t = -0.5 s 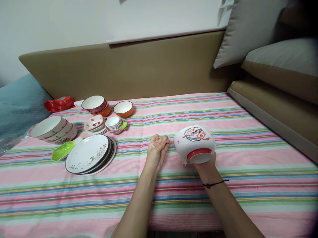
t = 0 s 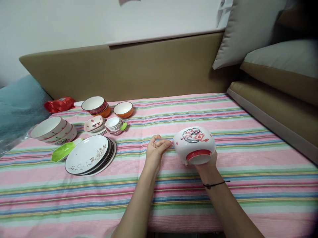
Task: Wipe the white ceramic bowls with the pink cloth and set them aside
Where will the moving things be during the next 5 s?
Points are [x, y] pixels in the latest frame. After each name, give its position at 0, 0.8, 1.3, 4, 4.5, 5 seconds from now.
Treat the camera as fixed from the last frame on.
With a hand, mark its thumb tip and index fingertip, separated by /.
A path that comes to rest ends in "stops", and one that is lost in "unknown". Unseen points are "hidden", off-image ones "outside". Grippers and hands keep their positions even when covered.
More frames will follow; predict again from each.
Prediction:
white ceramic bowl with red base: [194, 145] [179, 159] [174, 153] [172, 151] [168, 152] [175, 153]
pink cloth: [185, 163] [184, 145] [180, 138] [181, 137] [182, 140] [182, 137]
left hand: [170, 141]/[160, 139] [163, 137]/[166, 154] [159, 138]/[161, 141] unknown
right hand: [208, 139]/[197, 137] [188, 138]/[184, 149] [185, 140]/[177, 135] [182, 139]/[177, 132] [180, 141]/[175, 134] [186, 138]/[180, 131]

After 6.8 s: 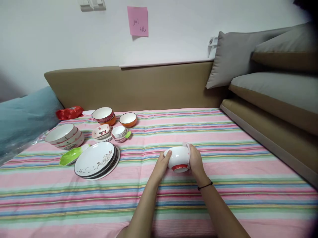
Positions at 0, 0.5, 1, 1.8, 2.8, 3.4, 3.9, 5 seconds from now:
white ceramic bowl with red base: [178, 159] [181, 160] [183, 159] [183, 157] [180, 156] [180, 166] [173, 160] [174, 157]
pink cloth: [188, 149] [183, 148] [192, 149] [194, 150] [196, 155] [187, 157] [178, 150] [179, 144]
left hand: [170, 150]/[171, 152] [174, 149]/[176, 155] [176, 152]/[176, 150] [174, 153]/[175, 149] [165, 148]/[173, 147] [167, 148]/[170, 160] [161, 146]/[164, 156] [170, 150]/[168, 159]
right hand: [191, 144]/[184, 147] [188, 145]/[187, 154] [193, 143]/[190, 152] [198, 143]/[194, 147] [198, 147]/[190, 149] [186, 145]/[188, 155] [180, 150]/[175, 142] [182, 144]/[177, 138]

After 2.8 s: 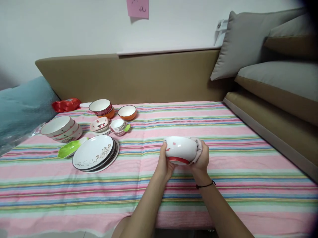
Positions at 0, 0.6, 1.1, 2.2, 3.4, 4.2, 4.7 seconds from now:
white ceramic bowl with red base: [180, 150] [180, 160] [173, 154] [174, 151] [163, 146] [164, 146] [167, 146]
pink cloth: [198, 149] [188, 151] [178, 144] [180, 138] [175, 147] [176, 145] [180, 147]
left hand: [165, 142]/[174, 141] [167, 142]/[170, 154] [161, 140]/[163, 150] [171, 145]/[168, 154] [156, 139]/[157, 144] [156, 140]/[157, 143] [161, 140]/[164, 142]
right hand: [199, 142]/[191, 143] [187, 139]/[189, 149] [181, 144]/[175, 136] [183, 138]/[177, 132] [174, 145]/[174, 137] [178, 145]/[173, 136] [182, 147]/[176, 140]

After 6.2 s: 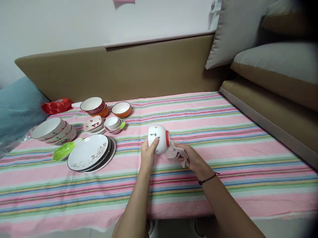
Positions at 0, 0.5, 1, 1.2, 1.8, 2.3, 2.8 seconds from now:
white ceramic bowl with red base: [158, 139] [160, 135] [159, 137] [164, 140] [166, 146] [170, 150] [165, 157]
pink cloth: [177, 154] [179, 154] [183, 150] [186, 144] [176, 145] [178, 145] [167, 147]
left hand: [158, 138]/[159, 137] [160, 140]/[160, 140] [165, 147]/[164, 150] [169, 150]/[167, 153] [168, 146]/[165, 149] [167, 144]/[167, 154] [162, 141]/[162, 154]
right hand: [173, 143]/[175, 150] [173, 146]/[177, 150] [178, 147]/[177, 144] [184, 137]/[185, 139] [178, 139]/[169, 132] [177, 137]/[170, 131] [170, 144]/[164, 142]

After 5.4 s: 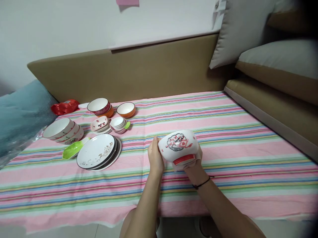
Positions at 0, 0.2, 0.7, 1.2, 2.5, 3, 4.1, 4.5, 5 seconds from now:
white ceramic bowl with red base: [178, 147] [175, 153] [173, 147] [177, 142] hidden [169, 151] [174, 147] [168, 149] [171, 150]
pink cloth: [191, 162] [189, 151] [189, 143] [194, 146] hidden [178, 145] [191, 152] [180, 144] [188, 146]
left hand: [156, 136]/[163, 141] [159, 133]/[163, 146] [155, 133]/[157, 146] [155, 131]/[162, 138] [155, 133]/[165, 137] [158, 137]/[161, 146] [152, 133]/[163, 137] [153, 136]/[157, 148] [154, 137]/[157, 148]
right hand: [190, 139]/[184, 144] [189, 136]/[187, 142] [188, 133]/[180, 135] [191, 131]/[189, 138] unknown

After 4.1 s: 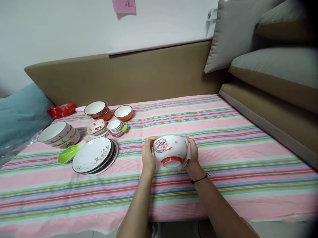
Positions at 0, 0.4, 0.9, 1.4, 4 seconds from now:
pink cloth: [187, 155] [176, 147] [183, 149] [189, 157] [178, 168]
left hand: [148, 137]/[159, 140] [150, 140]/[154, 152] [150, 141]/[153, 151] [150, 139]/[159, 143] [154, 144]/[160, 143]
right hand: [184, 137]/[184, 145] [177, 141]/[173, 137] [185, 138]/[177, 139] [184, 136]/[184, 144] [186, 143]/[180, 151]

